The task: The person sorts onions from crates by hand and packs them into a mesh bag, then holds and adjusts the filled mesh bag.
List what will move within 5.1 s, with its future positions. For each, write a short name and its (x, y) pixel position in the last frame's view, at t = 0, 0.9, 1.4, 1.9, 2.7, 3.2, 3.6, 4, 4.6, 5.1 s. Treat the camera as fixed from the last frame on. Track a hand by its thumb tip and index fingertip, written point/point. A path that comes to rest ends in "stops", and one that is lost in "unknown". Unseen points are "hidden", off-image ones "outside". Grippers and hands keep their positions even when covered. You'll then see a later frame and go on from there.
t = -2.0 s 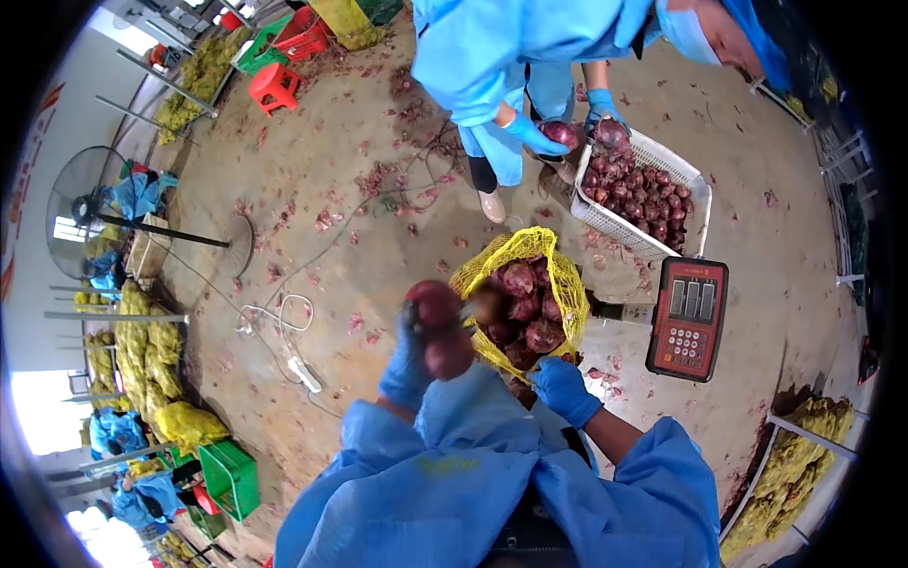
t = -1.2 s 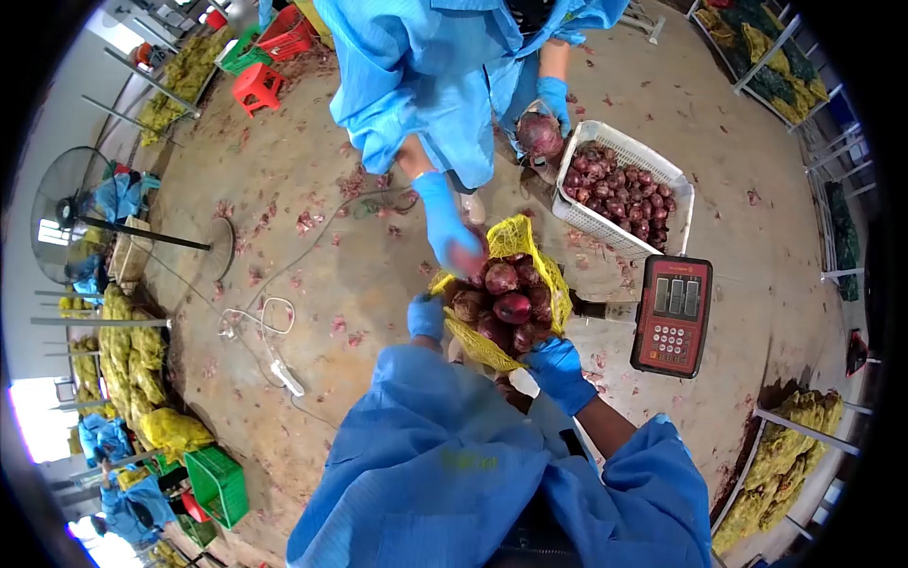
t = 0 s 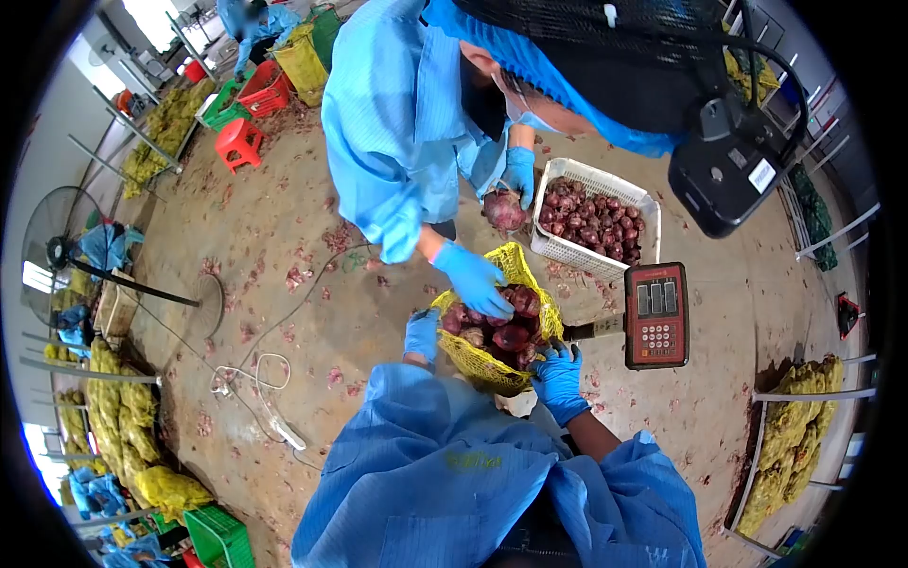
yellow mesh bag of onions: (497, 321) (510, 320) (509, 324) (508, 321) (506, 318) (494, 315) (485, 321) (500, 324) (464, 342) (365, 342)
left hand: (436, 308)/(438, 310) (441, 312)/(441, 316) (443, 319)/(438, 310) (442, 317)/(432, 302) (448, 325)/(445, 315) (441, 304)/(441, 299) (441, 299)/(436, 298) (462, 310)/(460, 302) (440, 319)/(446, 326) (323, 336)/(338, 339)
right hand: (533, 380)/(531, 370) (539, 381)/(536, 352) (559, 392)/(563, 361) (567, 391)/(574, 361) (539, 346)/(568, 337) (550, 345)/(552, 341) (563, 354)/(557, 354) (559, 350)/(548, 349) (506, 336)/(504, 336) (417, 329)/(416, 334)

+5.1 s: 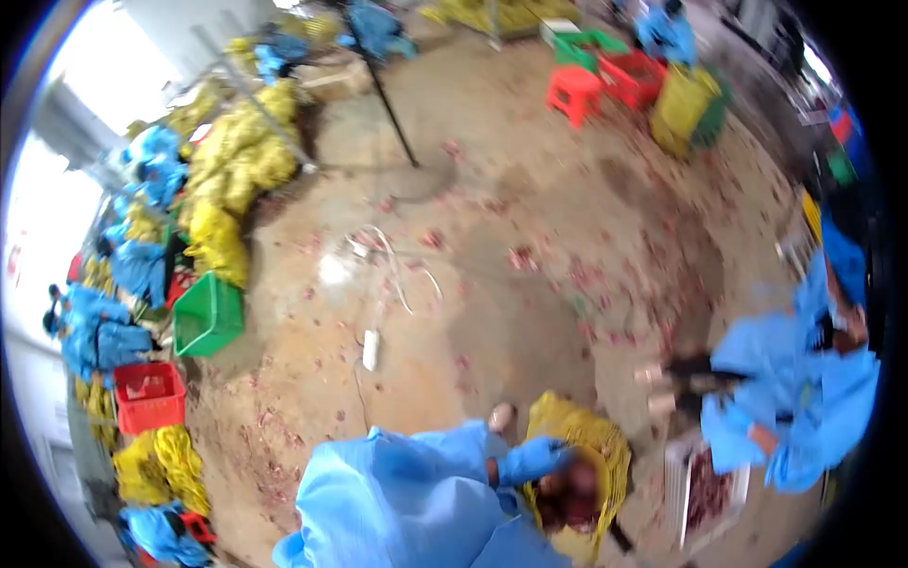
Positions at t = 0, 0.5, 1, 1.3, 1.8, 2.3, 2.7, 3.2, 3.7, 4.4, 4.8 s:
yellow mesh bag of onions: (576, 471) (515, 369) (511, 364) (521, 355) (511, 349) (497, 343) (508, 352) (515, 353) (524, 360) (524, 356) (520, 351)
left hand: (574, 457)/(570, 457) (490, 372)/(489, 372) (469, 358)/(471, 365) (461, 362)/(464, 370) (487, 366)/(483, 368) (507, 370)/(505, 367) (511, 366)/(509, 364) (487, 368)/(490, 360) (495, 319)/(500, 296) (539, 365)/(534, 363) (550, 384)/(547, 371)
right hand: (595, 477)/(586, 472) (604, 359)/(596, 361) (573, 345)/(572, 334) (596, 343)/(597, 342) (577, 352)/(578, 351) (546, 362)/(547, 365) (576, 371)/(579, 368) (588, 394)/(601, 386) (565, 398)/(568, 401) (568, 387)/(563, 389) (566, 374)/(562, 376)

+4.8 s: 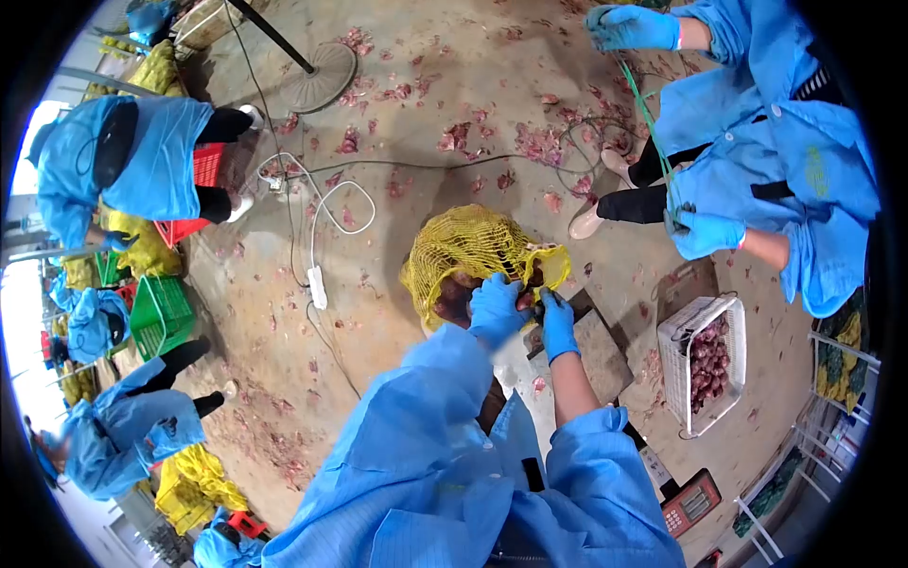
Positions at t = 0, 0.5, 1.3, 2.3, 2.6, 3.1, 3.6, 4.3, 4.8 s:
yellow mesh bag of onions: (480, 267) (475, 263) (481, 270) (478, 280) (470, 286) stops
left hand: (527, 309)/(518, 291) (512, 291)/(513, 283) (511, 305)/(516, 292) (442, 339)/(419, 325) (438, 336)/(422, 324) (431, 345)/(422, 328) (427, 350)/(421, 334) (399, 363)/(397, 350) unknown
right hand: (544, 289)/(539, 289) (537, 288)/(540, 290) (521, 315)/(517, 308) (528, 331)/(527, 324) (538, 344)/(536, 331) (545, 403)/(543, 391) (524, 418)/(522, 406) (522, 412)/(520, 403) (520, 408)/(517, 399)

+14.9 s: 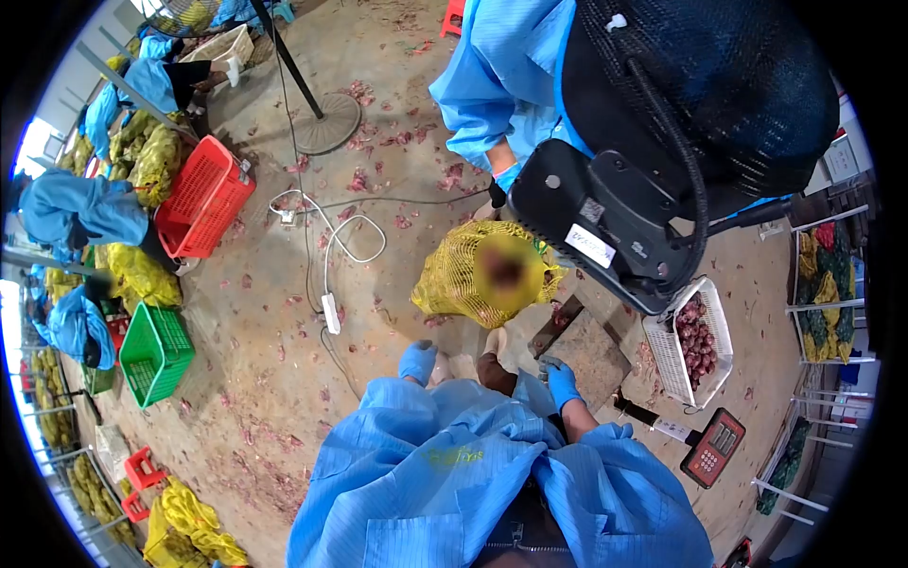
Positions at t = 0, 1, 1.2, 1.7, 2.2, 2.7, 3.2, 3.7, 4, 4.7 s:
right hand: (547, 363)/(541, 358) (548, 364)/(542, 357) (547, 365)/(542, 359) (549, 362)/(543, 356) (548, 361)/(543, 356) (549, 365)/(544, 359) (549, 364)/(543, 358) (545, 362)/(540, 357) (530, 338)/(524, 332) (527, 354)/(520, 349)

